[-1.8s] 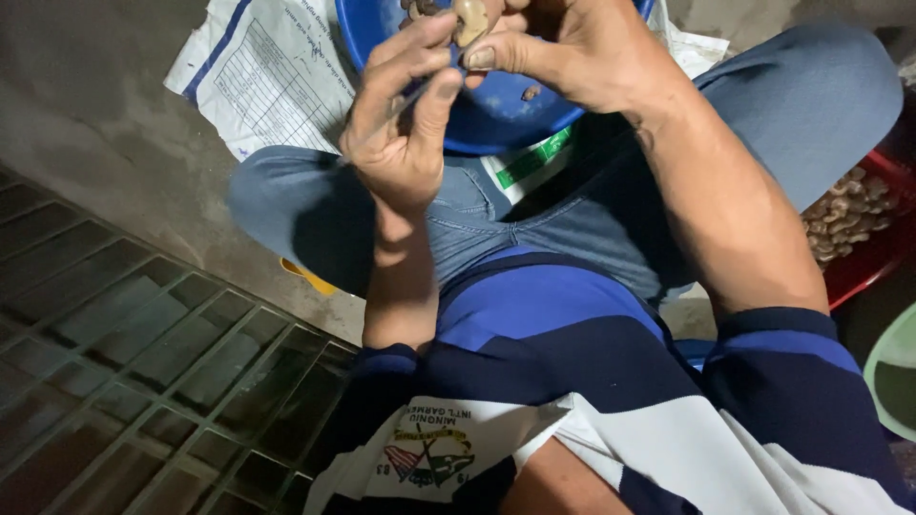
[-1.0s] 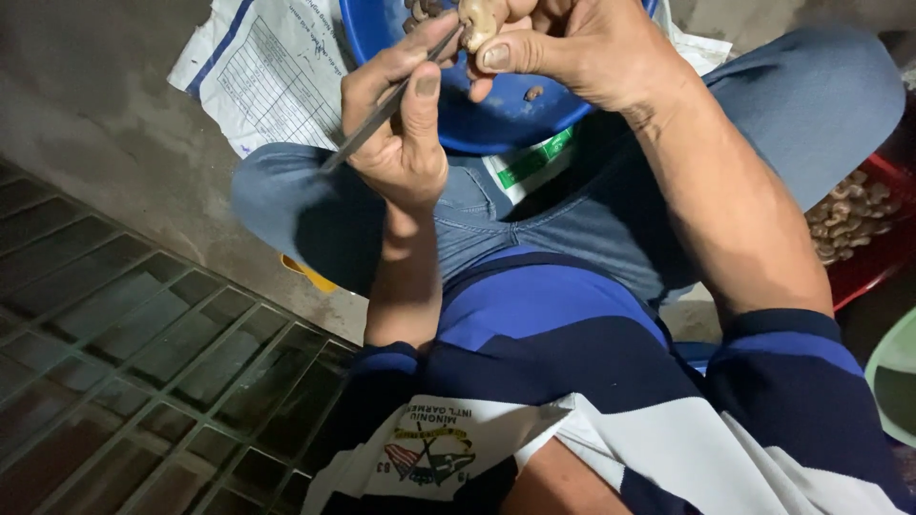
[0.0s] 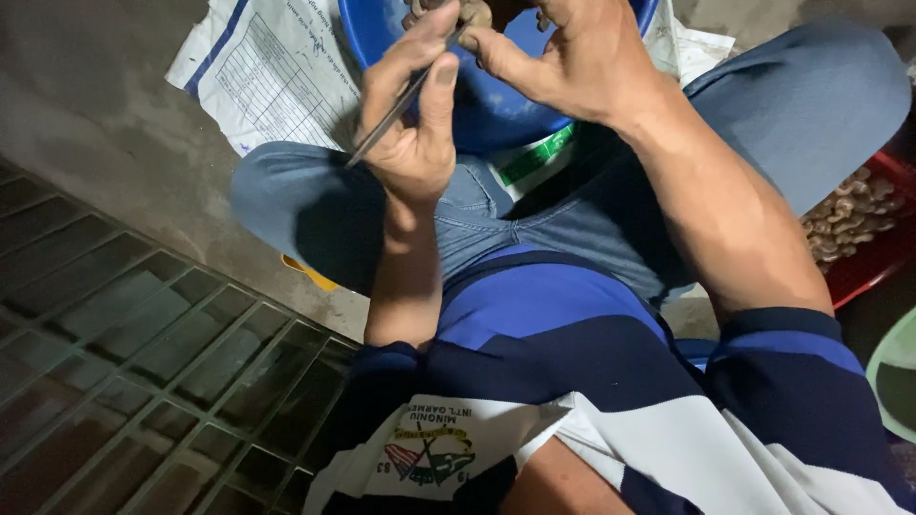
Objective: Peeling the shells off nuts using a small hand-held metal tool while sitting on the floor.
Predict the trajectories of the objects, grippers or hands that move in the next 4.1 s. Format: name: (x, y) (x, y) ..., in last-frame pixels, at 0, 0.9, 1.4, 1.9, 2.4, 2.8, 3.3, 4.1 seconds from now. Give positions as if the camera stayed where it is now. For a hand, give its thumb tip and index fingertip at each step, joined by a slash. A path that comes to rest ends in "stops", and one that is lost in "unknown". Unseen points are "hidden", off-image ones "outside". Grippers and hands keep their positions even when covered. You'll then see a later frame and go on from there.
small metal knife: (401, 102) (425, 73) (413, 68) (392, 71) (392, 64) (390, 68) (382, 63) (385, 57)
cashew nut: (474, 14) (481, 9) (484, 14) outside (482, 6) (484, 3) (471, 0) outside
left hand: (454, 69)/(434, 46) (461, 44)/(449, 30) (448, 42)/(433, 29) (429, 40)/(419, 29) (429, 46)/(416, 31) (424, 47)/(412, 31) (411, 46)/(401, 30) (417, 38)/(410, 21)
right hand: (474, 37)/(487, 11) (482, 29)/outside (475, 25)/outside (474, 18)/outside (468, 28)/(480, 13) (471, 24)/(479, 8) (460, 22)/outside (461, 26)/outside

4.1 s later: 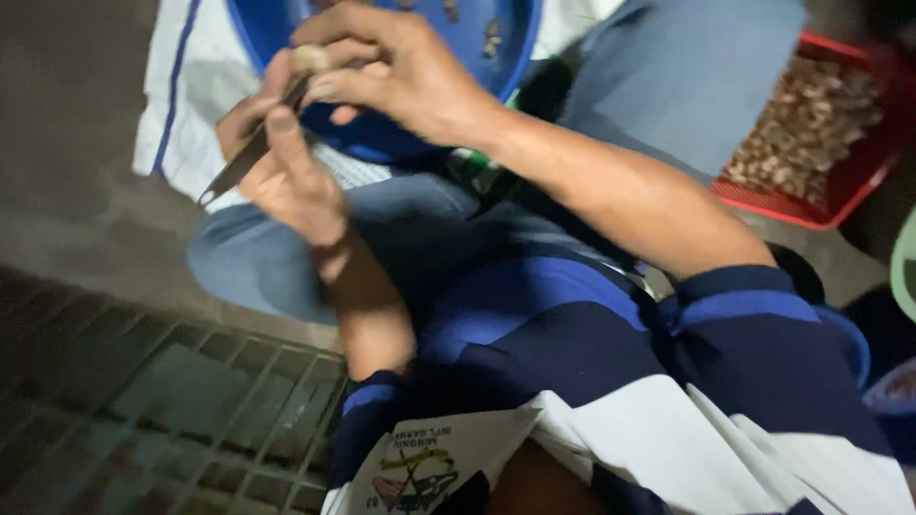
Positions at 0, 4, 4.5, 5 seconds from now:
left hand: (281, 117)/(272, 101) (387, 89)/(392, 80) (403, 79)/(397, 74) outside

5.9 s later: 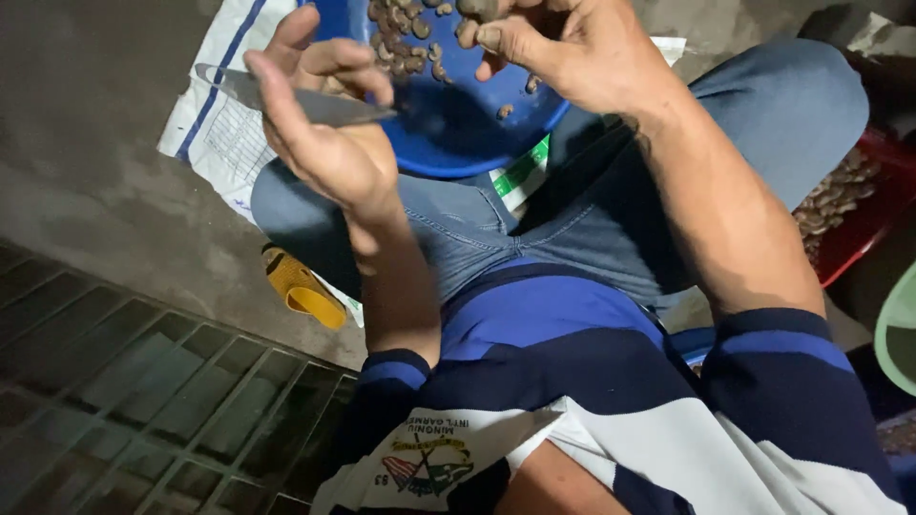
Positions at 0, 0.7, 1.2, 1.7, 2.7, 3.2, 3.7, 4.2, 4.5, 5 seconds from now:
small metal knife: (303, 100) (366, 101) (380, 102) (387, 108) (383, 102) (380, 98) (387, 105) (394, 105) (381, 102) (378, 99)
cashew nut: (477, 7) (456, 19) (460, 20) (459, 25) (461, 26) (461, 26) (463, 23) (457, 21) (459, 21) hidden
left hand: (259, 79)/(312, 14) (420, 74)/(421, 48) (434, 73)/(433, 45) (441, 76)/(435, 46) (435, 74)/(425, 42) (435, 77)/(424, 44) (445, 74)/(435, 42) (452, 75)/(440, 44) (430, 73)/(419, 44) (430, 78)/(417, 45)
right hand: (488, 36)/(478, 24) (471, 57)/(458, 52) (476, 62)/(463, 52) (477, 60)/(468, 49) (464, 58)/(462, 57) (459, 55)/(455, 47) (466, 49)/(459, 36) (466, 43)/(456, 38) (466, 42)/(456, 36) (469, 32)/(453, 34)

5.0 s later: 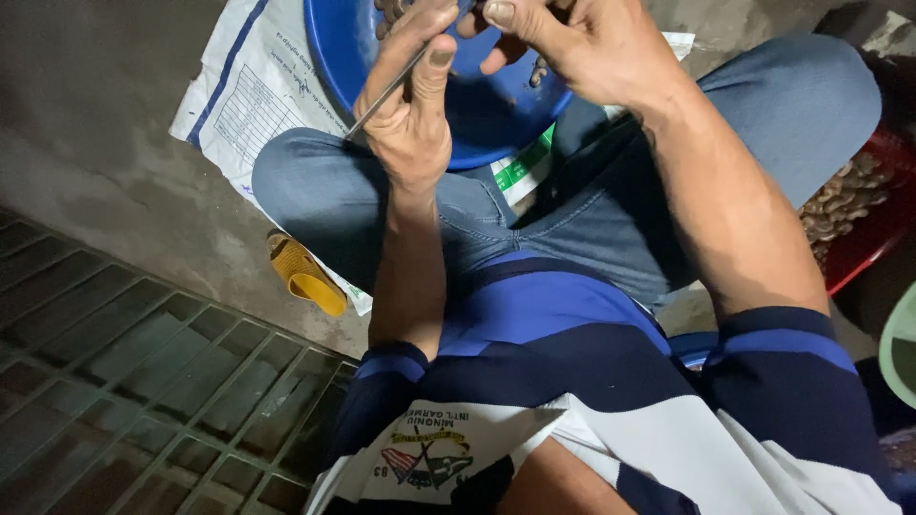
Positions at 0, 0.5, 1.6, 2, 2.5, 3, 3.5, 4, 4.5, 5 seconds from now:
small metal knife: (398, 80) (391, 85) (388, 91) (396, 83) (394, 80) (403, 80) (399, 77) (409, 83) (368, 71) (317, 68)
cashew nut: hidden hidden (475, 11) (478, 11) (481, 12) (485, 12) (497, 12) (482, 12) hidden hidden
left hand: (453, 61)/(442, 25) (444, 63)/(437, 25) (444, 57)/(431, 26) (451, 56)/(441, 21) (444, 55)/(437, 20) (454, 52)/(448, 21) (451, 54)/(443, 20) (464, 61)/(458, 26) (417, 49)/(410, 17) (351, 48)/(335, 14)
right hand: (495, 14)/(477, 17) (507, 8)/(469, 13) (487, 18)/(495, 10) (494, 11)/(488, 8) (497, 17)/(485, 3) (487, 14)/(494, 11) (500, 8)/(495, 4) (492, 21)/(490, 10) (553, 17)/(546, 13) (882, 106)/(882, 101)

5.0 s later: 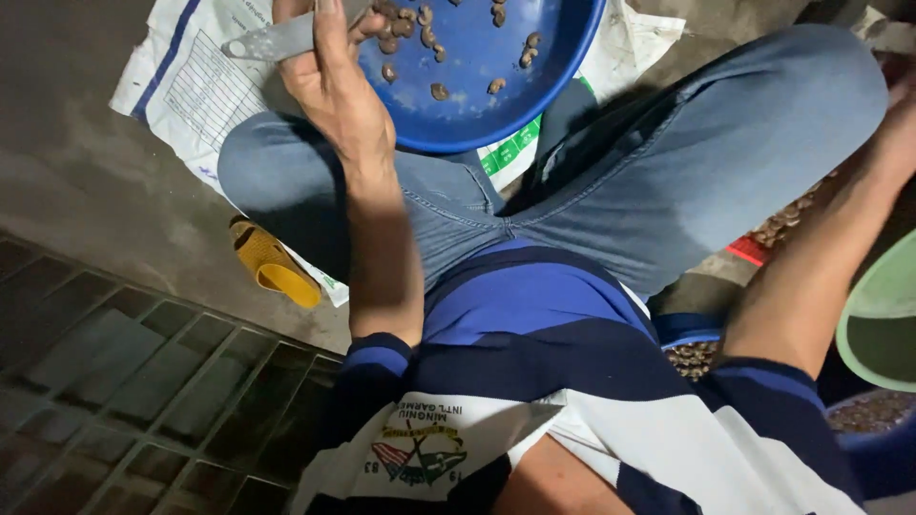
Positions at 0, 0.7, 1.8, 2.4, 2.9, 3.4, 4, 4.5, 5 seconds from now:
small metal knife: (293, 37) hidden hidden (420, 20) (335, 72) (412, 41) (424, 50) (403, 78) (402, 71)
cashew nut: hidden hidden hidden (467, 15) outside outside (482, 9) outside outside
left hand: (331, 16)/outside outside outside (454, 19)/(463, 6) (219, 59)/outside (415, 49)/(418, 8) (475, 35)/outside (468, 51)/(457, 12) (464, 43)/(457, 5)
right hand: (854, 98)/(854, 94) (859, 126)/(907, 127) (554, 5)/(563, 11) (473, 39)/outside (495, 19)/outside (489, 34)/outside (483, 42)/outside (491, 35)/outside (501, 18)/outside

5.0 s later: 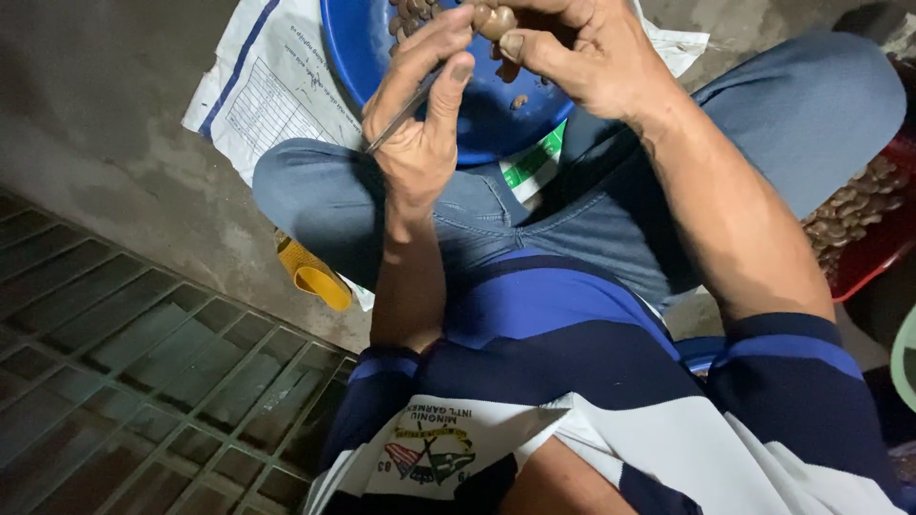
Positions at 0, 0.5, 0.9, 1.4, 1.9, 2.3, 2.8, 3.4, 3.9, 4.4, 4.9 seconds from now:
left hand: (472, 71)/(465, 38) (461, 65)/(453, 32) (458, 67)/(452, 38) (458, 69)/(449, 36) (477, 77)/(469, 46) (476, 76)/(466, 44) (473, 72)/(462, 45) (487, 75)/(479, 45) (490, 86)/(476, 57) (479, 83)/(470, 54) (458, 77)/(446, 46)
right hand: (509, 47)/(481, 9) (504, 52)/(486, 15) (502, 43)/(488, 21) (497, 55)/(483, 22) (500, 45)/(481, 22) (500, 41)/(482, 23) (496, 48)/(499, 42) (500, 47)/(503, 36) (505, 50)/(491, 25) (497, 53)/(484, 34) (497, 58)/(489, 42)

